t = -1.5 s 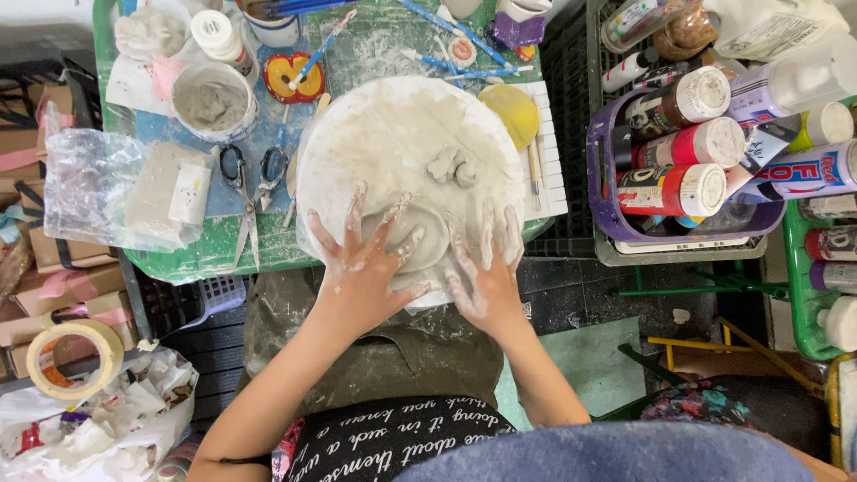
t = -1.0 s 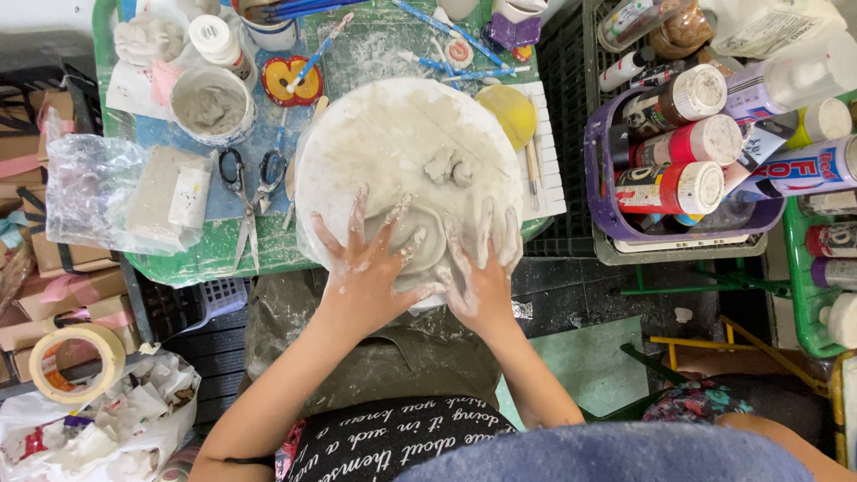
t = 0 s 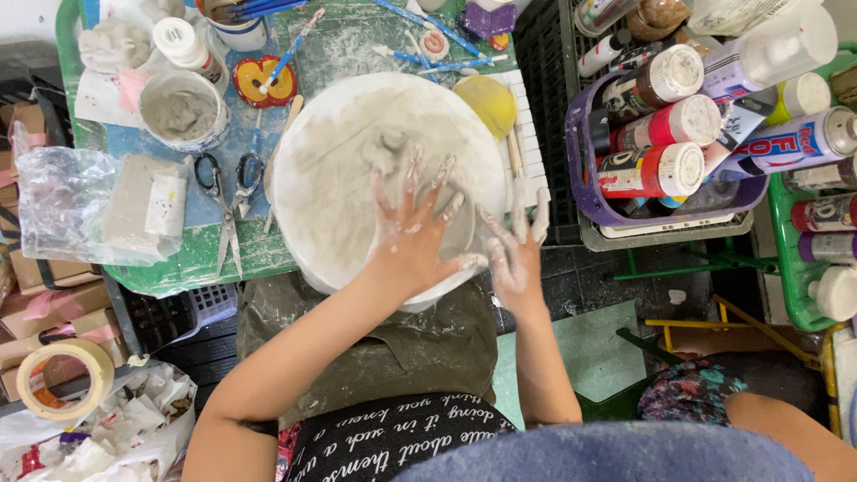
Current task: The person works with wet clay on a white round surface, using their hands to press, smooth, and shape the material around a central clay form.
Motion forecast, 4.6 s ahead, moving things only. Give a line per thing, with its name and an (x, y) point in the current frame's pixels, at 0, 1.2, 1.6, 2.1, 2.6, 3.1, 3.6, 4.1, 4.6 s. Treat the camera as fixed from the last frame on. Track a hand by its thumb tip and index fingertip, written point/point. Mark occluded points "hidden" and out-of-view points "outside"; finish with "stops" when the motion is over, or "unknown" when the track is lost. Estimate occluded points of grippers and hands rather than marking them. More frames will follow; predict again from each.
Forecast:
shallow oval clay dish: (439, 225) (445, 208) (447, 212) (447, 212) (447, 212) (455, 218) (451, 214) stops
left hand: (476, 263)/(454, 196) (422, 227)/(416, 177) (406, 358)/(451, 261) (402, 334)/(429, 258) (431, 282)/(413, 201) (489, 284)/(456, 209) (477, 262)/(439, 183) (471, 281)/(446, 204) (463, 288)/(447, 226)
right hand: (494, 238)/(482, 213) (437, 257)/(439, 232) (485, 365)/(444, 327) (457, 384)/(434, 342) (523, 232)/(508, 215) (495, 216)/(500, 180) (492, 218)/(497, 180) (491, 220)/(498, 181) (492, 222)/(490, 181)

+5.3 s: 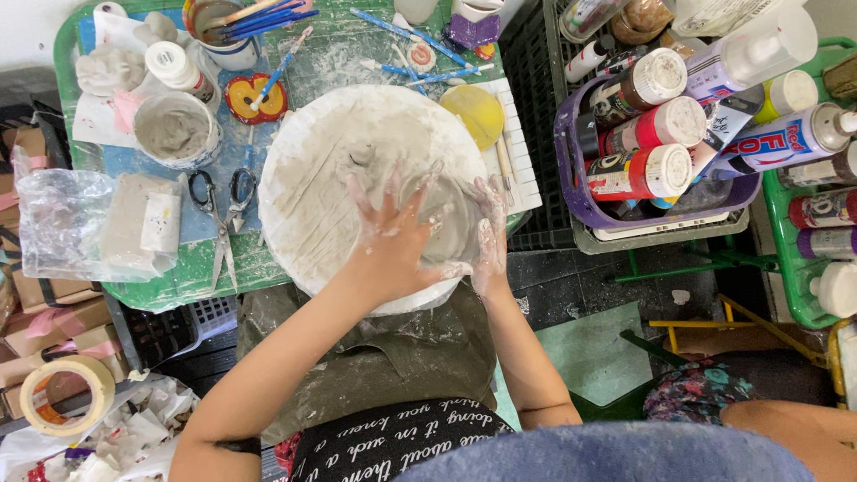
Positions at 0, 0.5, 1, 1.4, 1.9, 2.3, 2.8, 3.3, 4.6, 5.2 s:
shallow oval clay dish: (442, 221) (442, 220) (439, 213) (441, 206) (434, 218) (435, 207) (428, 165) (437, 180) (406, 151) (349, 203)
left hand: (453, 280)/(443, 221) (454, 278)/(434, 216) (440, 255)/(434, 201) (438, 189)/(433, 168) (428, 189)/(433, 177) (407, 191)/(392, 176) (395, 164)/(374, 152) (410, 174)/(391, 155) (382, 142)/(365, 117) (310, 234)/(299, 172)
right hand: (482, 224)/(483, 183) (482, 223)/(481, 183) (488, 207)/(487, 169) (463, 188)/(465, 169) (463, 251)/(469, 241) (461, 203)/(470, 183) (407, 143)/(402, 125) (449, 167)/(463, 150) (404, 135)/(400, 118) (403, 218)/(385, 185)

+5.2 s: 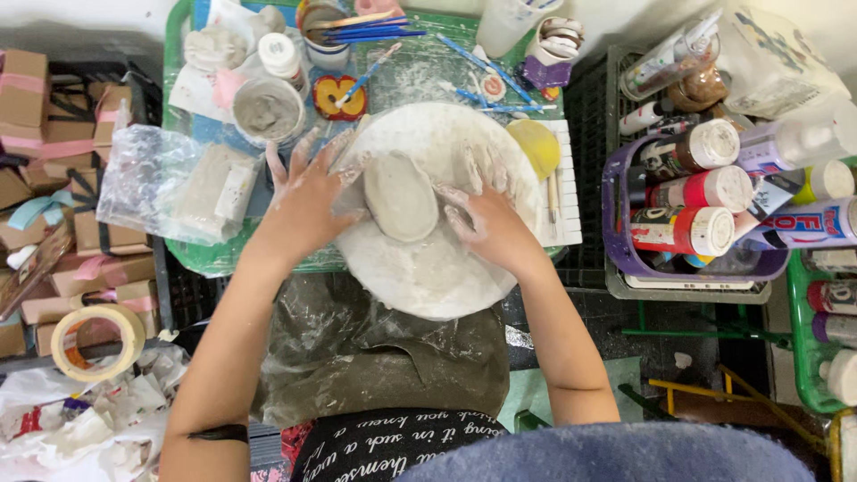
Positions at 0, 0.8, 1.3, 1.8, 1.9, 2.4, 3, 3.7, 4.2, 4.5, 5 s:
shallow oval clay dish: (400, 197) (394, 235) (396, 233) (398, 235) (398, 235) (396, 229) (392, 225) (396, 226) stops
left hand: (361, 219)/(362, 160) (374, 272)/(362, 193) (372, 273)/(366, 248) (373, 276)/(363, 259) (373, 275)/(361, 260) (366, 260)/(366, 241) (357, 263)/(374, 246) (375, 273)/(389, 245) (374, 269)/(385, 254) (379, 274)/(389, 256) (385, 275)/(394, 259)
right hand: (449, 218)/(437, 185) (411, 280)/(417, 202) (424, 274)/(424, 256) (424, 277)/(422, 256) (424, 278)/(423, 256) (409, 273)/(409, 254) (403, 274)/(402, 251) (399, 274)/(411, 245) (411, 275)/(414, 252) stops

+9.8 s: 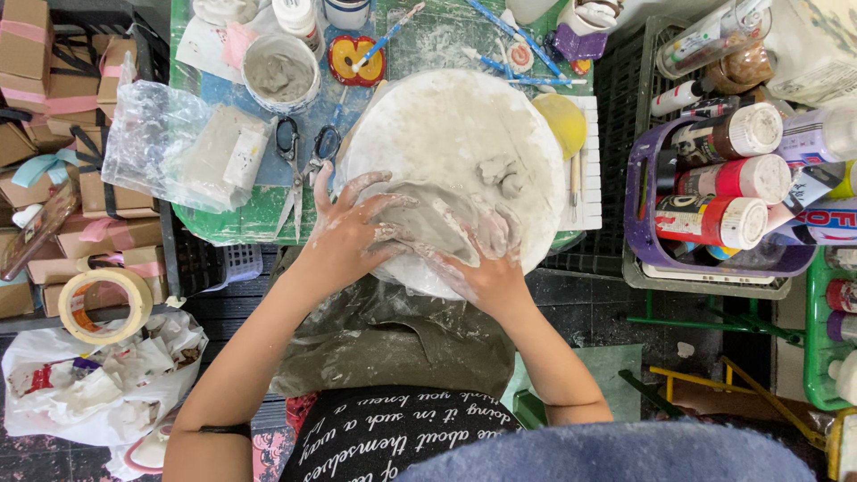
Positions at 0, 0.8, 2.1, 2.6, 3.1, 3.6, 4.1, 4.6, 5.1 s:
left hand: (401, 255)/(403, 240) (404, 257)/(402, 242) (416, 265)/(417, 239) (410, 263)/(410, 246) (423, 267)/(415, 248) (418, 268)/(413, 247) (415, 259)/(415, 237) (414, 262)/(404, 236) (442, 254)/(428, 223)
right hand: (441, 271)/(439, 252) (441, 266)/(443, 252) (439, 260)/(441, 241) (437, 266)/(441, 254) (447, 264)/(453, 244) (468, 262)/(465, 242) (468, 255)/(473, 236) (454, 260)/(458, 235) (466, 222)/(472, 194)

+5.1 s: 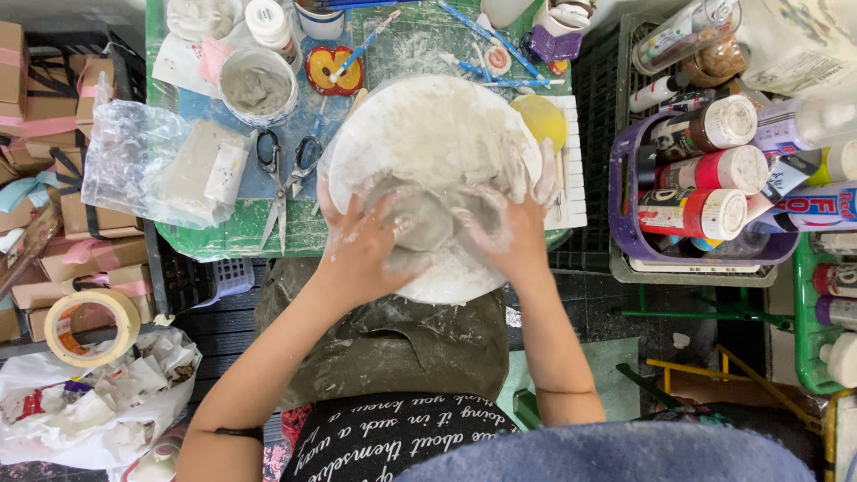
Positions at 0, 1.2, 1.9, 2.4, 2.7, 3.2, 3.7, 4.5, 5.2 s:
shallow oval clay dish: (411, 216) (402, 226) (433, 238) (438, 241) (447, 239) (455, 236) (460, 238) (471, 231) (477, 231)
small lump of grey clay: (481, 177) (481, 177) (481, 177) (481, 177) (481, 177) (481, 177) (481, 177) (481, 177) (451, 144)
left hand: (426, 255)/(411, 224) (387, 205)/(380, 194) (404, 239)/(383, 228) (421, 238)/(401, 232) (425, 235)/(410, 223) (433, 274)/(422, 228) (428, 294)/(427, 226) (434, 283)/(424, 230) (413, 177)/(426, 156)
right hand: (449, 222)/(454, 194) (418, 219)/(412, 193) (432, 254)/(436, 206) (451, 241)/(456, 201) (444, 247)/(439, 207) (454, 260)/(447, 224) (459, 260)/(454, 229) (465, 258)/(462, 237) (439, 174)/(449, 166)

